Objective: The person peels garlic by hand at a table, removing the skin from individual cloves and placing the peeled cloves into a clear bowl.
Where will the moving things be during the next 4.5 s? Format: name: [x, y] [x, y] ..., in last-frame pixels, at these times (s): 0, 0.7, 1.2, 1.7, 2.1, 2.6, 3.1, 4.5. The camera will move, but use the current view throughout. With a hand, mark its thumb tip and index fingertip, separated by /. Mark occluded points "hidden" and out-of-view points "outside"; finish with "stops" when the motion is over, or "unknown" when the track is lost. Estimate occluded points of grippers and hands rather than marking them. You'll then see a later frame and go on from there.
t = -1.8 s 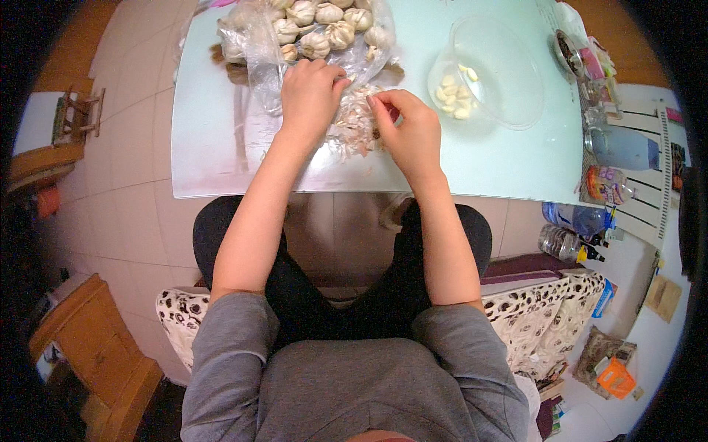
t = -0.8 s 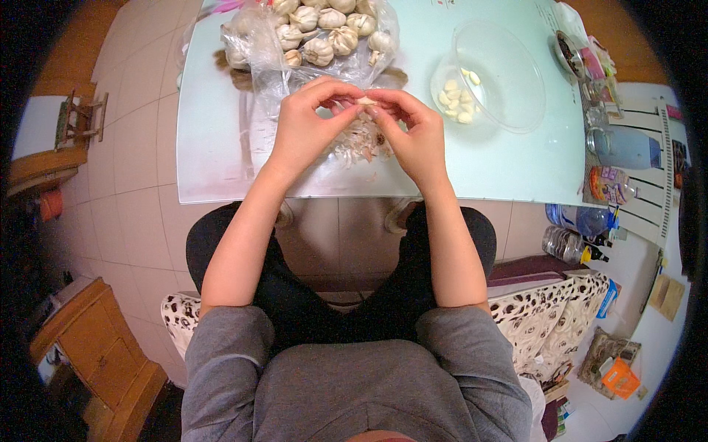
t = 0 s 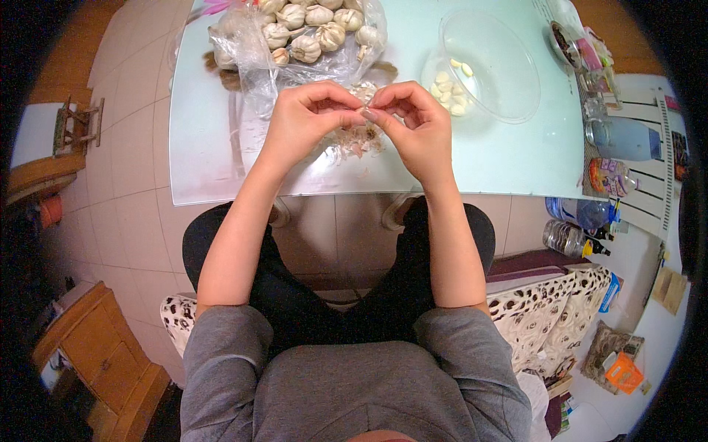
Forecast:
small garlic clove: [364, 109] [363, 122] [362, 129] [362, 111] [362, 117] [362, 119] [349, 93] [360, 100]
left hand: [357, 120]/[357, 109] [358, 130]/[355, 125] [358, 136]/[354, 132] [359, 122]/[355, 106] [355, 129]/[354, 115] [357, 131]/[356, 122] [345, 96]/[346, 90] [353, 104]/[355, 96]
right hand: [370, 115]/[377, 104] [365, 126]/[367, 112] [365, 133]/[365, 123] [368, 117]/[379, 104] [367, 121]/[374, 112] [366, 124]/[371, 114] [376, 107]/[375, 99] [370, 106]/[368, 99]

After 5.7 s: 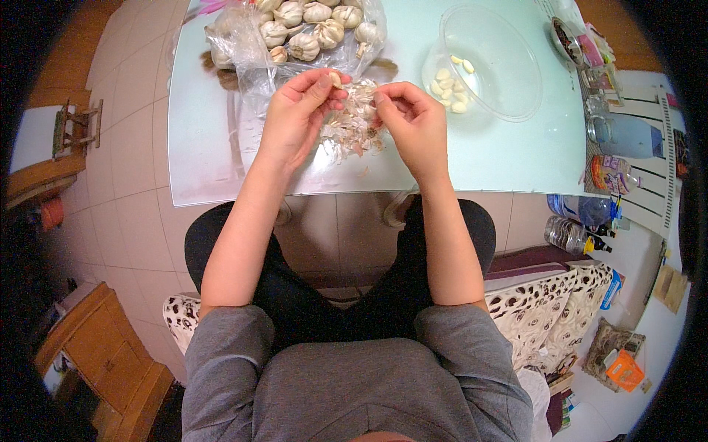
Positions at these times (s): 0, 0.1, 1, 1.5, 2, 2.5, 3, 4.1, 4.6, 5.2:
small garlic clove: [335, 80] [337, 81] [361, 105] [361, 104] [361, 110] [352, 96] [358, 108] [352, 100] [354, 100] [358, 107]
left hand: [329, 81]/[340, 74] [326, 78]/[340, 72] [358, 111]/[360, 97] [356, 110]/[358, 97] [358, 115]/[361, 103] [344, 94]/[354, 89] [356, 117]/[356, 106] [349, 102]/[354, 97] [349, 103]/[353, 97] [357, 113]/[358, 103]
right hand: [374, 100]/[371, 101] [377, 100]/[377, 99] [370, 109]/[374, 102] [371, 109]/[374, 101] [373, 111]/[375, 107] [373, 104]/[374, 95] [368, 114]/[373, 107] [367, 112]/[365, 104] [364, 114]/[365, 105] [372, 109]/[373, 105]

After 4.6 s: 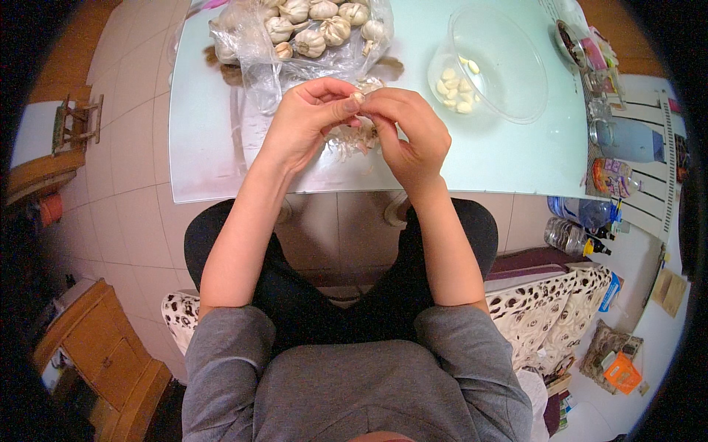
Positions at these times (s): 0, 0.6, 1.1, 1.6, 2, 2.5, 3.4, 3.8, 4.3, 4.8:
small garlic clove: [358, 97] [362, 105] [351, 88] [351, 81] [354, 86] [356, 88] [356, 92] [360, 92] [355, 92] [364, 104]
left hand: [354, 101]/[358, 94] [362, 111]/[362, 101] [340, 90]/[354, 85] [339, 83]/[355, 76] [344, 85]/[360, 80] [353, 90]/[360, 85] [349, 88]/[367, 89] [353, 96]/[364, 92] [357, 95]/[371, 83] [360, 104]/[369, 102]
right hand: [369, 112]/[370, 103] [376, 108]/[378, 103] [368, 112]/[371, 106] [373, 98]/[376, 91] [368, 102]/[369, 93] [371, 104]/[375, 98] [371, 103]/[365, 106] [375, 105]/[379, 102] [389, 97]/[390, 92] [375, 109]/[379, 100]

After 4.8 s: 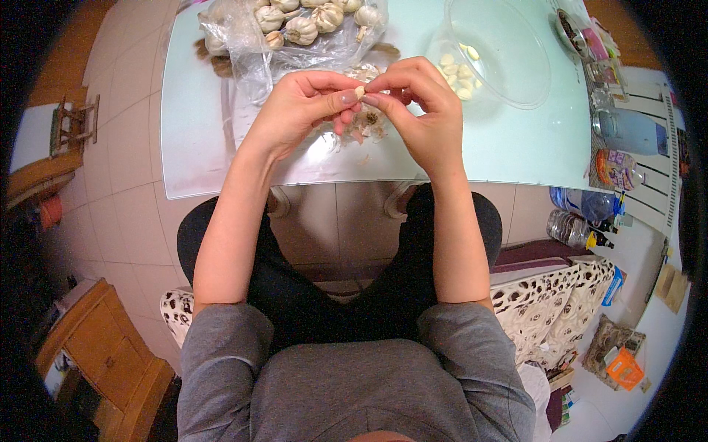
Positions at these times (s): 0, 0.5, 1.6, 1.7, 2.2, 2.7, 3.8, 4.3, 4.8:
small garlic clove: [360, 93] [364, 99] [363, 86] [363, 87] [364, 86] [364, 84] [356, 79] [360, 84] [345, 68]
left hand: [355, 93]/[365, 91] [360, 103]/[370, 103] [356, 86]/[357, 78] [357, 88]/[358, 81] [356, 86]/[359, 80] [358, 87]/[360, 79] [355, 88]/[354, 75] [357, 92]/[357, 80] [349, 78]/[350, 61]
right hand: [371, 98]/[375, 88] [377, 105]/[377, 96] [375, 92]/[374, 85] [375, 93]/[373, 87] [376, 91]/[375, 88] [375, 89]/[374, 85] [386, 85]/[390, 81] [372, 91]/[376, 82] [388, 80]/[388, 73]

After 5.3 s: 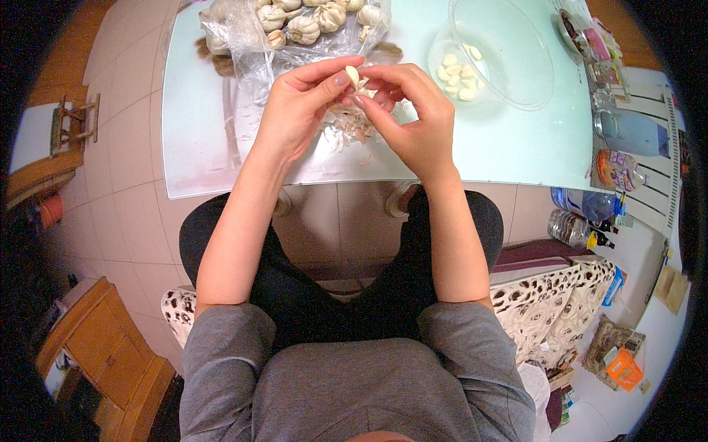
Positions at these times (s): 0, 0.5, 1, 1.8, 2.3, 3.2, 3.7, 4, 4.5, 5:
small garlic clove: [353, 75] [361, 80] [359, 84] [364, 89] [365, 89] [365, 86] [367, 85] [362, 83] [368, 88] [366, 82]
left hand: [345, 76]/[358, 62] [350, 79]/[365, 67] [351, 83]/[365, 69] [355, 89]/[370, 76] [354, 87]/[370, 78] [353, 84]/[368, 75] [353, 82]/[369, 72] [351, 79]/[366, 68] [358, 88]/[364, 81] [353, 82]/[358, 82]
right hand: [369, 93]/[370, 77] [376, 94]/[380, 87] [362, 101]/[375, 90] [365, 107]/[373, 98] [363, 108]/[374, 98] [365, 102]/[380, 99] [366, 100]/[382, 95] [368, 98]/[377, 89] [374, 92]/[382, 88] [389, 84]/[387, 84]

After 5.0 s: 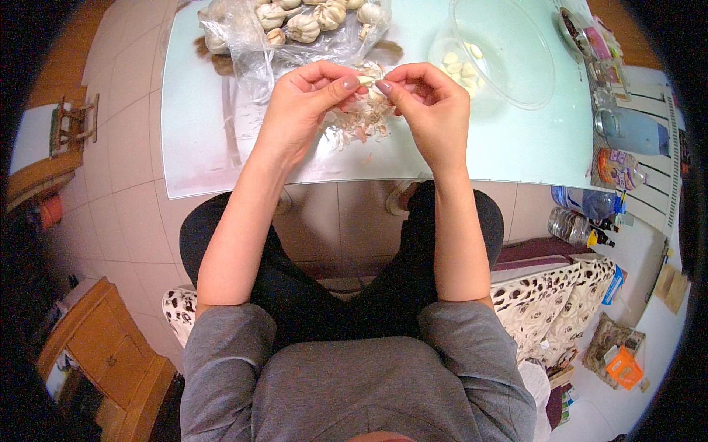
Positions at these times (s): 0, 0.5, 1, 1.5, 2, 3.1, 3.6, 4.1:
small garlic clove: [365, 81] [418, 61] [476, 47] hidden hidden hidden hidden hidden
pinkish unpeeled garlic piece: [275, 36] [275, 36] [275, 36] [273, 38] [285, 40] [363, 89] [358, 84] hidden
left hand: [352, 80]/[357, 81] [366, 100]/[365, 92] [467, 60]/[460, 45] [283, 39]/[280, 26] [288, 54]/[283, 38] [358, 77]/[356, 86] [346, 69]/[345, 79] [349, 69]/[370, 96]
right hand: [389, 83]/[387, 82] [373, 90]/[380, 97] [377, 84]/[382, 79] [390, 81]/[392, 77] [397, 85]/[401, 84] [373, 77]/[363, 79] [360, 82]/[364, 84] [360, 88]/[362, 86]

